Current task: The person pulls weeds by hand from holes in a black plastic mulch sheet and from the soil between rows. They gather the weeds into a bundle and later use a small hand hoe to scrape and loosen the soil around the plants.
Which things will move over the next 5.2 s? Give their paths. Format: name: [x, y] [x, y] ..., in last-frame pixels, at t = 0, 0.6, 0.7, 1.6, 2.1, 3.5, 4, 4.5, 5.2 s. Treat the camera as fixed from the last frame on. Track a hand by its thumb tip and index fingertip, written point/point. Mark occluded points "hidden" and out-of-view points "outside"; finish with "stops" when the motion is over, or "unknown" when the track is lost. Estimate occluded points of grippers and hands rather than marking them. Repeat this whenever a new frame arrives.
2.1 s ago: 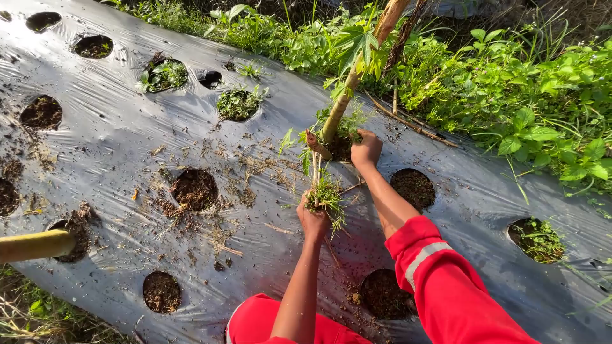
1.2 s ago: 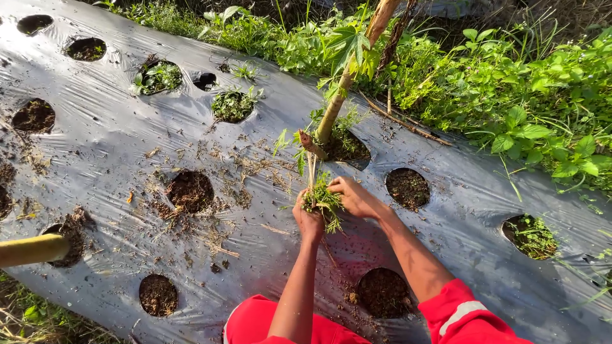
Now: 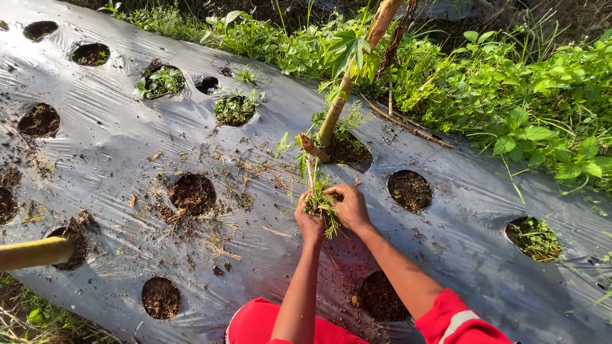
right hand: [330, 201]/[326, 196] [338, 141]/[351, 137] [337, 136]/[346, 133] [342, 128]/[347, 125] [364, 134]/[364, 136] [332, 123]/[334, 128] [335, 123]/[338, 129] [364, 137]/[364, 136] [327, 209]/[327, 200]

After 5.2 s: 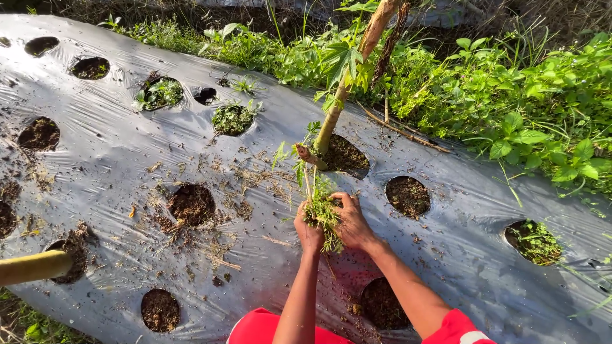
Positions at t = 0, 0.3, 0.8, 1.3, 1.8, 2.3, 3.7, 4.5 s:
left hand: [319, 225]/[314, 200] [318, 221]/[315, 202] [319, 218]/[317, 203] [322, 218]/[319, 202] [320, 218]/[317, 202] [321, 219]/[318, 201] [312, 233]/[298, 215] [304, 222]/[293, 215]
right hand: [325, 219]/[325, 210] [357, 176]/[347, 169] [321, 156]/[308, 145] [319, 154]/[317, 148] [343, 152]/[343, 152] [372, 151]/[370, 154] [366, 161]/[370, 152] [338, 154]/[340, 152]

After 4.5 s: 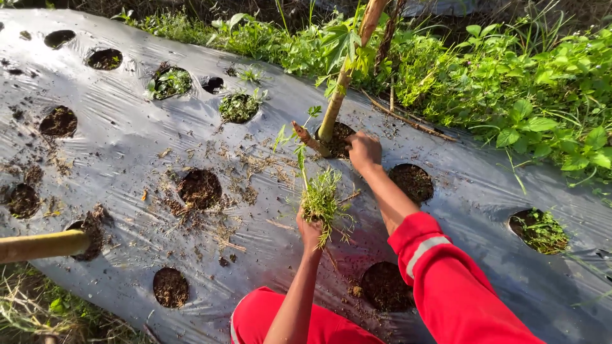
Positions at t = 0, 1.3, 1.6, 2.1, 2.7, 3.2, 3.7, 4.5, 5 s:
bundle of green weeds and twigs: [320, 200] [235, 221] [188, 243] [203, 237] [218, 226] [223, 225] [208, 229] [184, 223] [140, 186]
left hand: [313, 212]/[302, 205] [230, 219]/[229, 214] [193, 238]/[187, 233] [217, 239]/[206, 235] [234, 233]/[221, 231] [235, 236]/[232, 230] [198, 228]/[208, 222] [179, 229]/[171, 207] [125, 171]/[137, 164]
right hand: [347, 145]/[349, 142] [280, 211]/[279, 206] [251, 200]/[259, 177] [232, 182]/[234, 170] [229, 216]/[235, 196] [239, 208]/[240, 206] [212, 244]/[198, 224] [243, 174]/[245, 155] [237, 174]/[239, 153]

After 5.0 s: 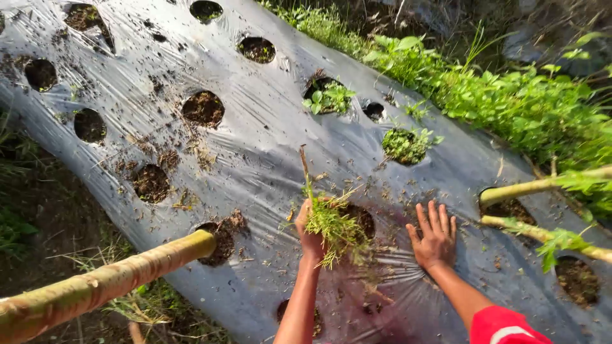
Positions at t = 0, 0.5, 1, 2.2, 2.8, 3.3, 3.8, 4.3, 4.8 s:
bundle of green weeds and twigs: [332, 225] [337, 183] [350, 178] [359, 168] [362, 176] [369, 172] [371, 174] [393, 175] [368, 183]
left hand: [317, 203]/[330, 199] [330, 181]/[330, 173] [349, 183]/[347, 177] [349, 160]/[346, 160] [379, 192]/[357, 175] [374, 189]/[368, 176] [381, 184]/[372, 167] [393, 185]/[390, 166] [358, 198]/[357, 195]
right hand: [406, 225]/[417, 204] [412, 226]/[422, 202] [363, 173]/[365, 169] [420, 149]/[434, 140] [423, 143]/[439, 128] [425, 145]/[430, 140] [436, 126]/[439, 124] [405, 175]/[397, 170] [408, 157]/[418, 149]

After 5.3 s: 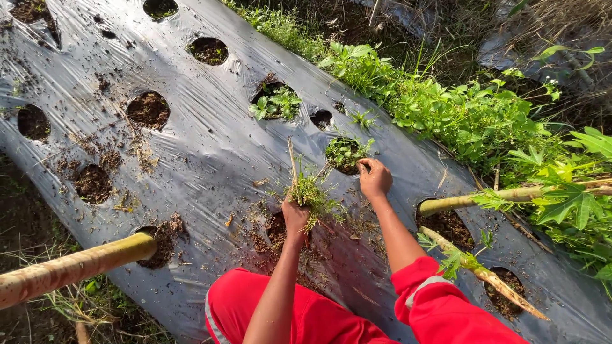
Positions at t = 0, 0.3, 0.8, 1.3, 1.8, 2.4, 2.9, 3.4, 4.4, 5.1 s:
bundle of green weeds and twigs: [307, 193] [307, 192] [309, 195] [325, 190] [314, 191] [312, 192] [313, 191] [322, 189] [309, 186] [315, 187]
left hand: [305, 207]/[294, 208] [307, 201]/[297, 206] [313, 200]/[303, 194] [325, 200]/[321, 170] [312, 204]/[311, 195] [309, 206]/[309, 197] [308, 207]/[309, 195] [319, 204]/[319, 183] [306, 204]/[302, 180] [312, 204]/[311, 185]
right hand: [359, 166]/[358, 165] [359, 162]/[359, 162] [362, 164]/[361, 163] [331, 189]/[326, 179] [363, 162]/[371, 152] [366, 154]/[372, 153] [367, 156]/[370, 151] [334, 191]/[329, 177] [351, 152]/[354, 151] [337, 165]/[341, 164]

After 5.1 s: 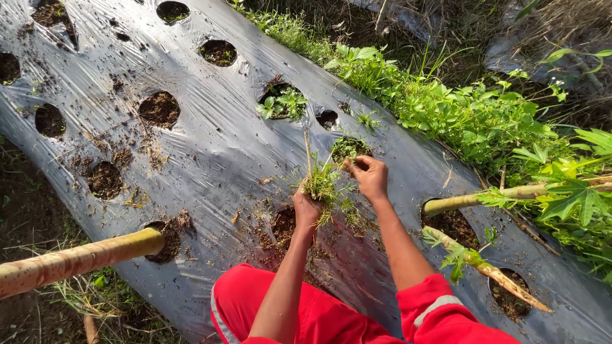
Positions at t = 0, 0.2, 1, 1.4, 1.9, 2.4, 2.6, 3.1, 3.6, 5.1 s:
left hand: [319, 201]/[318, 183] [318, 199]/[315, 172] [310, 203]/[313, 192] [308, 202]/[310, 193] [317, 202]/[320, 186] [311, 199]/[314, 187] [310, 200]/[315, 188] stops
right hand: [344, 163]/[348, 162] [332, 183]/[330, 178] [355, 154]/[358, 155] [369, 138]/[371, 139] [338, 182]/[333, 174] [350, 156]/[353, 150] [344, 151]/[351, 145] [352, 145]/[356, 143] [368, 137]/[368, 137] [333, 152]/[334, 133]

